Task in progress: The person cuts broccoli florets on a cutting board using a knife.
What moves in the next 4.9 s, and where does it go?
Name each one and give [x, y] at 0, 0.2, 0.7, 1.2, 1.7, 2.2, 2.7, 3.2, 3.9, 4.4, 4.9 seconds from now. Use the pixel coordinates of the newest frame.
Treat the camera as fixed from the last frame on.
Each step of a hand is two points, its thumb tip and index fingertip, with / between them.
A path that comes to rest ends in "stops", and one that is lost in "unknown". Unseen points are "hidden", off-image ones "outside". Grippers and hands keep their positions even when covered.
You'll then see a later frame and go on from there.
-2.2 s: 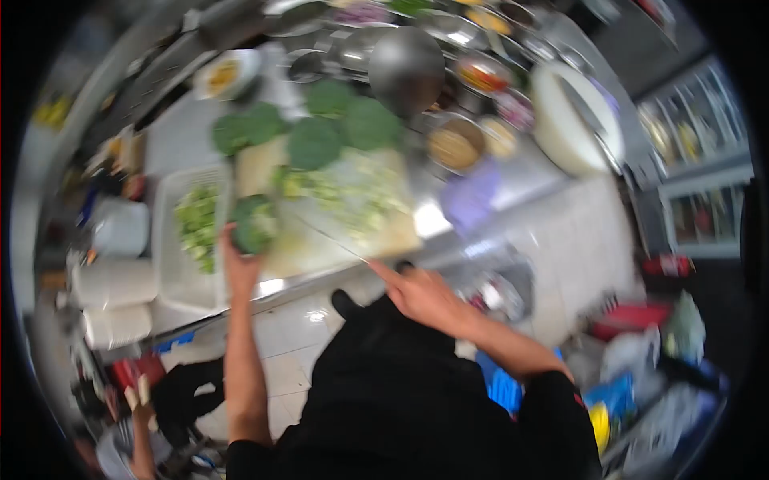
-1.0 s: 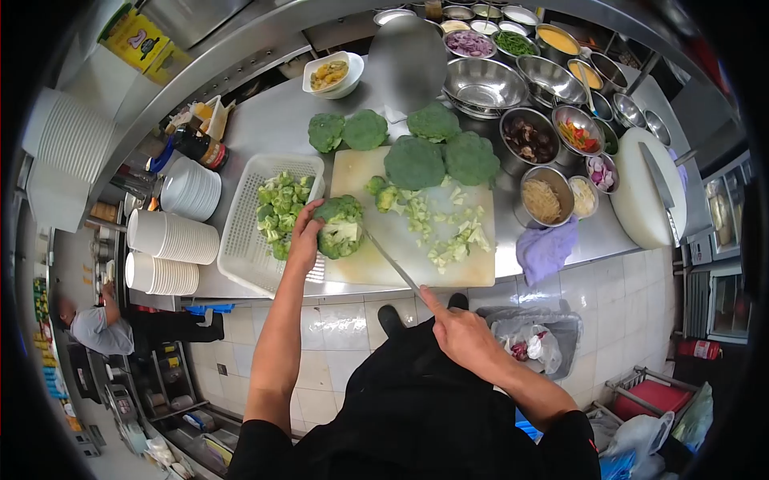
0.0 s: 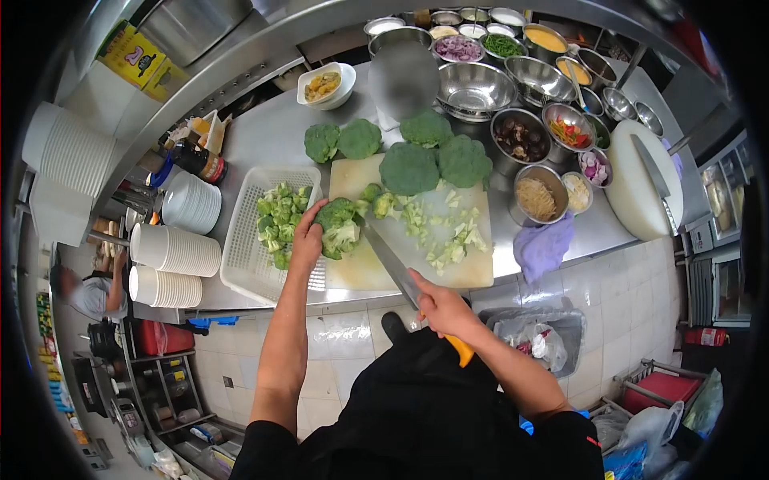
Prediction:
kitchen knife with orange handle: [401, 278] [411, 276] [395, 278] [405, 278] [430, 287] [406, 278] [402, 290] [397, 287] [424, 277] [417, 268] [428, 288]
broccoli head: [339, 228] [338, 224] [346, 233] [356, 238] [376, 242] [335, 239] [347, 240] [362, 246] [348, 230] [345, 229] [352, 243]
left hand: [319, 228]/[327, 203] [316, 223]/[316, 201] [342, 228]/[329, 211] [358, 231]/[348, 211] [383, 251]/[379, 214] [330, 243]/[316, 218] [341, 259]/[341, 226] [350, 270]/[368, 238] [361, 250]/[340, 224] [350, 263]/[334, 246] [363, 258]/[338, 236]
right hand: [421, 304]/[411, 272] [435, 310]/[426, 277] [426, 326]/[413, 287] [436, 323]/[423, 287] [449, 304]/[436, 278] [442, 323]/[428, 288] [437, 335]/[423, 300] [428, 324]/[411, 293] [447, 325]/[441, 287] [445, 309]/[435, 277] [461, 335]/[450, 303]

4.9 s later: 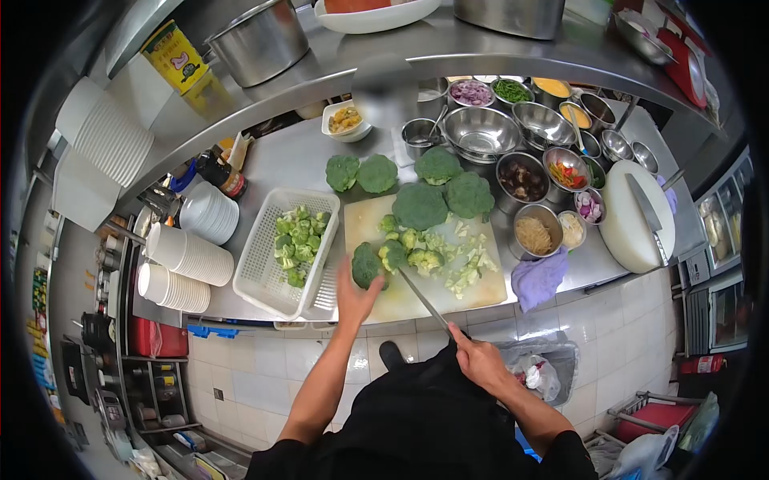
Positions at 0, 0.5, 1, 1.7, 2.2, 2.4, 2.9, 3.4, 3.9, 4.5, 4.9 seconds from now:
kitchen knife with orange handle: [433, 310] [462, 292] [411, 309] [433, 315] [412, 305] [403, 305] [406, 307] [421, 300] [402, 304] [409, 308] [402, 306]
broccoli head: [367, 265] [369, 249] [352, 261] [371, 258] [370, 260] [371, 260] [376, 261] [363, 270] [369, 261] [361, 268] [360, 272]
left hand: [376, 279]/[353, 258] [363, 264]/[362, 238] [343, 273]/[340, 251] [357, 271]/[363, 246] [357, 273]/[363, 248] [357, 273]/[365, 249] [367, 278]/[368, 249] [365, 287]/[357, 261] [367, 276]/[369, 249] [355, 282]/[358, 261] [351, 287]/[363, 265]
right hand: [460, 353]/[452, 324] [476, 339]/[476, 308] [437, 350]/[433, 320] [449, 351]/[446, 322] [432, 346]/[427, 316] [419, 341]/[413, 312] [425, 348]/[419, 317] [443, 338]/[435, 308] [419, 346]/[413, 314] [434, 347]/[423, 316] [426, 340]/[414, 312]

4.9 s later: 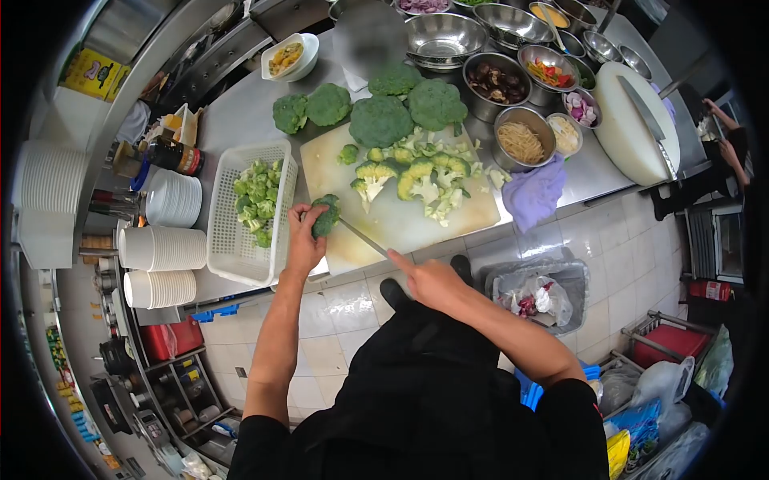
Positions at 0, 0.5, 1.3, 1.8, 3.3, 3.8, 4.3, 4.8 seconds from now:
broccoli head: [324, 216] [325, 197] [322, 209] [323, 210] [322, 209] [318, 217] [325, 213] [321, 222]
left hand: [318, 235]/[325, 208] [324, 208]/[319, 184] [321, 227]/[313, 204] [321, 224]/[318, 197] [322, 221]/[317, 197] [322, 229]/[314, 211] [326, 222]/[318, 207] [322, 234]/[311, 225]
right hand: [412, 281]/[392, 251] [414, 284]/[399, 249] [418, 285]/[402, 251] [405, 271]/[393, 238] [406, 289]/[389, 256] [423, 272]/[403, 244] [405, 293]/[386, 260] [429, 287]/[404, 259]

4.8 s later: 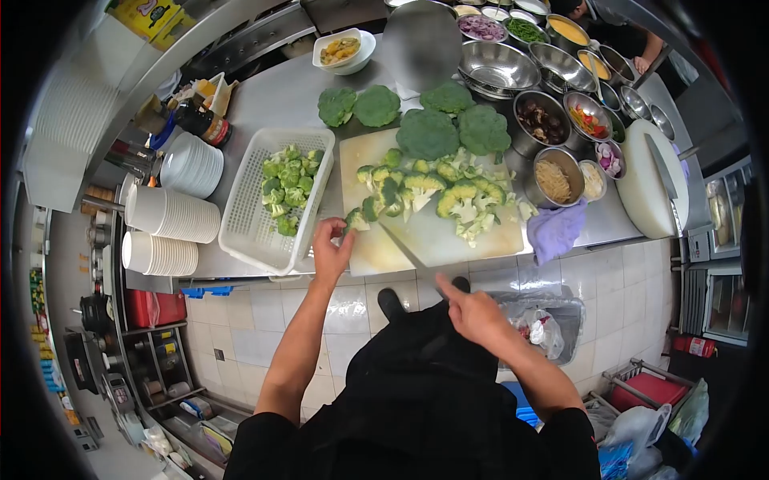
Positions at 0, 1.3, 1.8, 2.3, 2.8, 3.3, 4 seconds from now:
broccoli head: [356, 221] [355, 237] [247, 232] [247, 232] [247, 232] hidden hidden
small broccoli floret: hidden [363, 210] [359, 210] [362, 239] [356, 240] hidden hidden
small broccoli floret: hidden hidden hidden [377, 206] [377, 206] [378, 204] [361, 237]
left hand: [352, 233]/[343, 222] [359, 249]/[351, 246] [358, 220]/[352, 198] [368, 246]/[356, 232] [357, 246]/[342, 232] [381, 216]/[370, 197] [368, 243]/[352, 231]
right hand: [456, 302]/[437, 272] [440, 303]/[425, 274] [447, 298]/[430, 273] [446, 314]/[430, 282] [453, 303]/[434, 274] stops

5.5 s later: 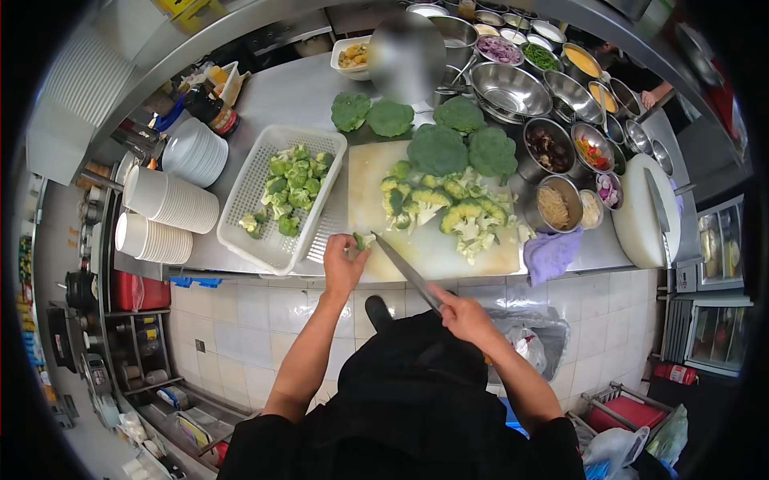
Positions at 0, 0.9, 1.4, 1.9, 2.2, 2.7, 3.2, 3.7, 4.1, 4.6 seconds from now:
kitchen knife with orange handle: [415, 277] [420, 270] [409, 277] [422, 286] [433, 275] [414, 274] [415, 282] [405, 279] [402, 269] [421, 270]
small broccoli floret: hidden hidden hidden [402, 216] [369, 241] [370, 240] [352, 235] [357, 239] hidden hidden
small broccoli floret: hidden hidden hidden hidden hidden [390, 185] [390, 185] [390, 185] [390, 185] [370, 222]
left hand: [366, 252]/[353, 246] [361, 238]/[353, 220] [362, 241]/[351, 234] [409, 225]/[397, 214] [362, 248]/[365, 240] [360, 240]/[365, 232] [342, 228]/[348, 229] [346, 228]/[351, 231] [384, 190]/[388, 169] [377, 229]/[369, 215]
right hand: [445, 311]/[431, 285] [447, 314]/[439, 285] [435, 316]/[424, 285] [445, 309]/[432, 281] [463, 318]/[453, 289] [444, 313]/[432, 283] [449, 325]/[436, 295] [438, 321]/[426, 290] [426, 299]/[415, 271] [449, 316]/[439, 284]

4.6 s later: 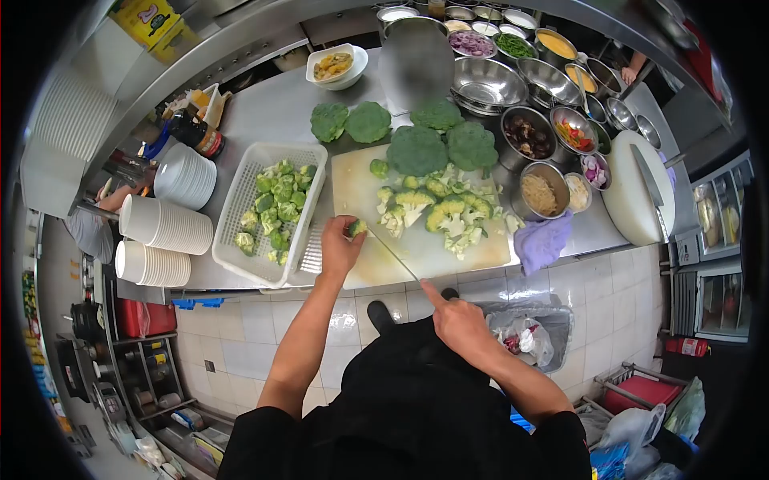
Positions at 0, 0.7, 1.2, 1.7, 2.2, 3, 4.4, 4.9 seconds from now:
small broccoli floret: [357, 228] [358, 237] [352, 249] hidden hidden hidden hidden hidden
small broccoli floret: [386, 194] [386, 194] [386, 194] [385, 197] [358, 229] [352, 250] hidden hidden
left hand: [364, 235]/[355, 222] [357, 243]/[354, 235] [360, 251]/[352, 249] [382, 205]/[389, 188] [365, 233]/[359, 221] [357, 256]/[349, 248] [364, 243]/[363, 230] [359, 252]/[363, 245]
right hand: [441, 313]/[427, 282] [442, 314]/[428, 281] [442, 310]/[427, 282] [428, 293]/[413, 267] [434, 311]/[422, 279] [436, 311]/[423, 282] [443, 322]/[432, 288] [450, 319]/[437, 289]

